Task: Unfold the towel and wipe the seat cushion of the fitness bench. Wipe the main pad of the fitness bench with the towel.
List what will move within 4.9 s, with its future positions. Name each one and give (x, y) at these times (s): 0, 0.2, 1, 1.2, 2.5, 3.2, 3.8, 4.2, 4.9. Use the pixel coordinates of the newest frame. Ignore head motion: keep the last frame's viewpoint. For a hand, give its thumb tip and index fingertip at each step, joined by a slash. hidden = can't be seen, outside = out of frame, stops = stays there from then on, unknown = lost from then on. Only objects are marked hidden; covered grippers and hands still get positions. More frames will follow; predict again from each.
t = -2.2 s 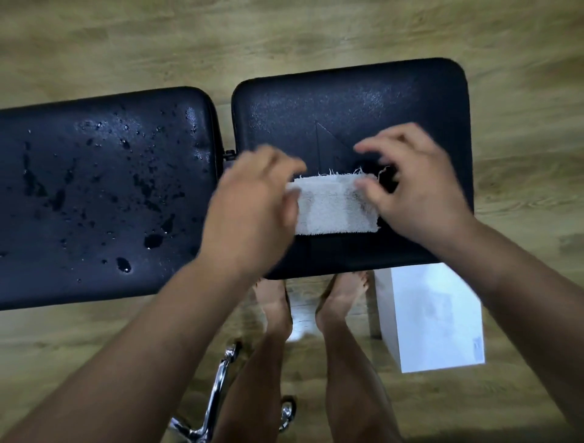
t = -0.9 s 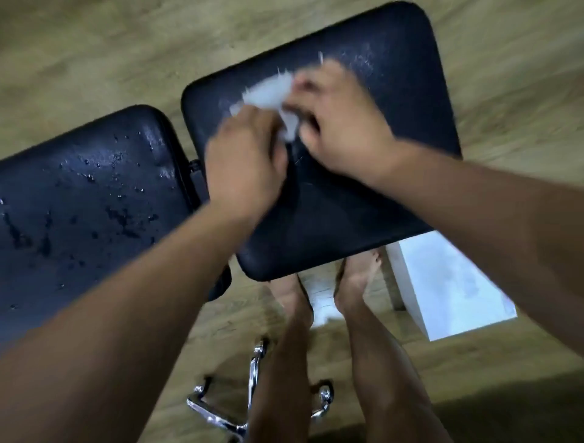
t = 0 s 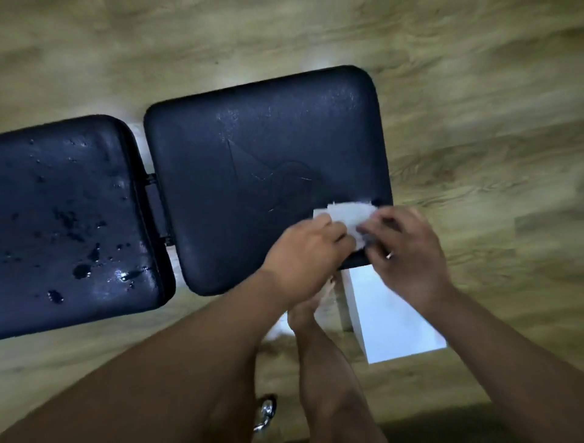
small white towel: (347, 222) (335, 97) (142, 352) (88, 324) (113, 166) (84, 139) (87, 164) (99, 306) (92, 307)
left hand: (322, 258)/(333, 254) (327, 112)/(327, 102) (121, 356)/(139, 352) (87, 343)/(78, 335) (97, 366)/(99, 307) (121, 358)/(99, 306) (81, 359)/(55, 314) (83, 359)/(54, 315) (69, 362)/(34, 323)
right hand: (377, 240)/(361, 227) (360, 117)/(344, 99) (154, 340)/(158, 310) (85, 311)/(98, 268) (107, 168)/(115, 150) (106, 156)/(94, 128) (105, 176)/(100, 170) (118, 331)/(103, 306) (110, 312)/(89, 306)

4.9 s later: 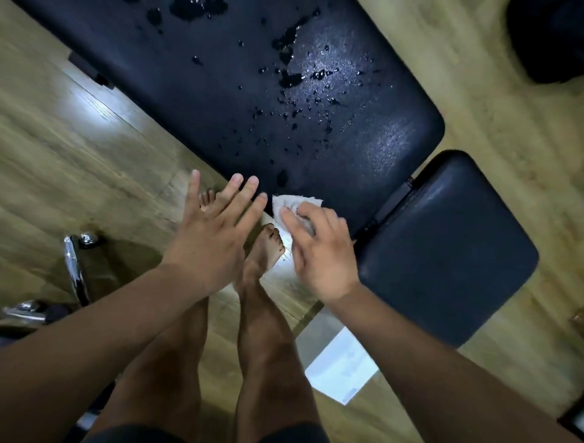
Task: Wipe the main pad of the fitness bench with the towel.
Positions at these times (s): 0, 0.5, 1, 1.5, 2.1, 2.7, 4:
small white towel: (294, 212) (328, 124) (390, 37) (348, 71) (302, 86) (273, 93) (202, 119)
left hand: (250, 235)/(264, 184) (241, 233)/(253, 189) (237, 235)/(249, 189) (195, 197)/(203, 140) (192, 191)/(202, 131) (185, 199)/(204, 139) (149, 174)/(163, 131)
right hand: (308, 232)/(290, 208) (333, 156)/(328, 129) (391, 69)/(384, 47) (360, 101)/(349, 73) (322, 114)/(301, 86) (298, 114)/(267, 94) (254, 113)/(232, 94)

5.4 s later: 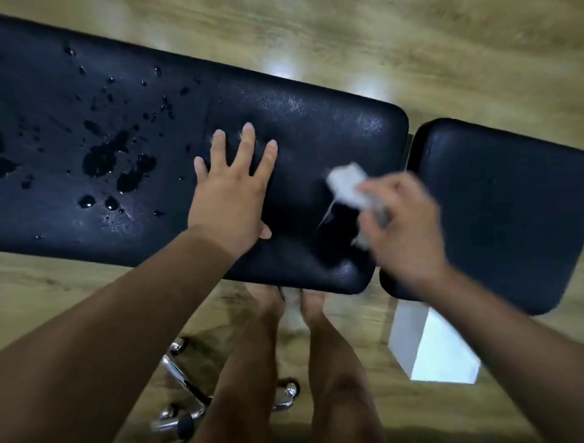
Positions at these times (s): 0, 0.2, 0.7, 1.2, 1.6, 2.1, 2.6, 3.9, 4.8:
small white towel: (354, 192) (404, 111) (179, 54) (332, 83) (385, 98) (410, 144) (375, 279) (294, 125) (173, 252)
left hand: (273, 231)/(271, 137) (272, 230)/(272, 138) (267, 227)/(273, 140) (271, 229)/(271, 142) (274, 229)/(272, 141) (274, 230)/(271, 140) (271, 231)/(272, 141) (209, 309)/(199, 263) (194, 311)/(193, 283)
right hand: (383, 196)/(371, 173) (417, 119)/(408, 101) (186, 41)/(173, 43) (329, 80)/(315, 79) (400, 116)/(394, 101) (417, 135)/(419, 140) (381, 281)/(377, 263) (314, 141)/(297, 122) (201, 271)/(183, 260)

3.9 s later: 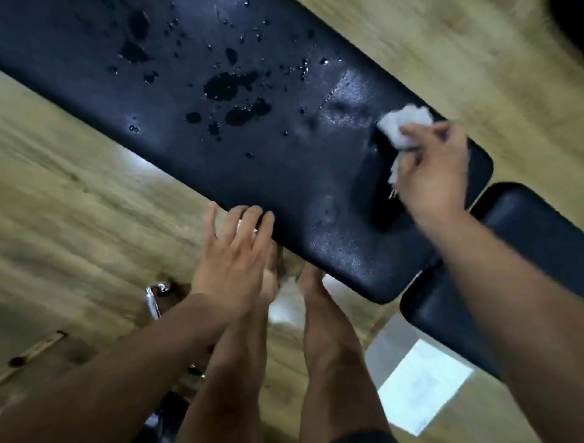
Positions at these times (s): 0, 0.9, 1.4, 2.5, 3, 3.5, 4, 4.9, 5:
small white towel: (402, 131) (244, 195) (269, 154) (303, 267) (219, 212) (130, 172) (279, 229) (252, 209) (268, 187)
left hand: (257, 258)/(261, 215) (238, 255)/(245, 230) (223, 254)/(229, 211) (227, 292)/(219, 260) (368, 301)/(335, 248) (320, 296)/(309, 252) (235, 254)/(205, 202) (201, 227)/(209, 171) (203, 224)/(208, 170)
right hand: (415, 152)/(405, 130) (263, 222)/(248, 206) (282, 181)/(269, 161) (327, 277)/(321, 266) (236, 209)/(230, 204) (148, 182)/(158, 153) (297, 220)/(284, 224) (281, 224)/(265, 214) (300, 192)/(277, 192)

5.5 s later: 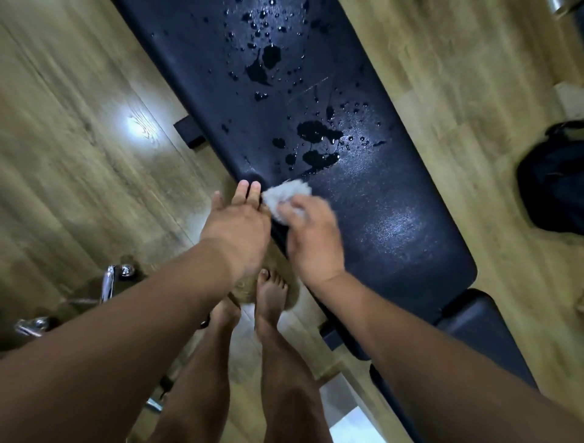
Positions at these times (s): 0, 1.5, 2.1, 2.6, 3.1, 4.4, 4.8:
small white towel: (285, 197) (373, 80) (362, 77) (317, 166) (401, 151) (479, 263) (390, 128)
left hand: (248, 236)/(265, 192) (201, 228)/(222, 175) (198, 201)/(215, 161) (248, 157)/(268, 107) (312, 198)/(350, 135) (311, 202)/(351, 138) (315, 200)/(352, 135)
right hand: (303, 225)/(287, 210) (375, 105)/(375, 92) (361, 105)/(360, 92) (343, 170)/(339, 157) (416, 144)/(419, 128) (480, 252)/(464, 248) (399, 109)/(390, 95)

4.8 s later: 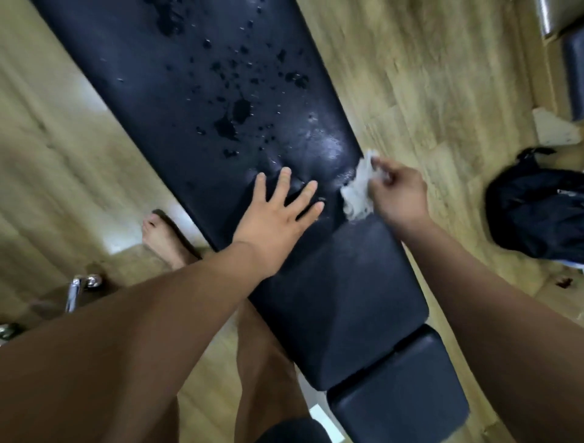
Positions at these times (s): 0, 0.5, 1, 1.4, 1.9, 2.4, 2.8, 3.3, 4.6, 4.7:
small white towel: (361, 186) (193, 198) (233, 161) (342, 109) (332, 85) (194, 133) (202, 154) outside outside outside
left hand: (283, 254)/(323, 196) (154, 224)/(155, 175) (153, 223)/(170, 173) (155, 228)/(176, 181) (177, 238)/(196, 206) (177, 241)/(197, 194) (190, 245)/(201, 201) (181, 238)/(190, 193) (78, 149)/(81, 102) (51, 116)/(59, 77)
right hand: (371, 171)/(365, 152) (211, 213)/(195, 192) (222, 183)/(222, 164) (323, 117)/(332, 101) (337, 108)/(331, 95) (243, 144)/(216, 120) (201, 176)/(198, 160) outside outside (65, 39)/outside

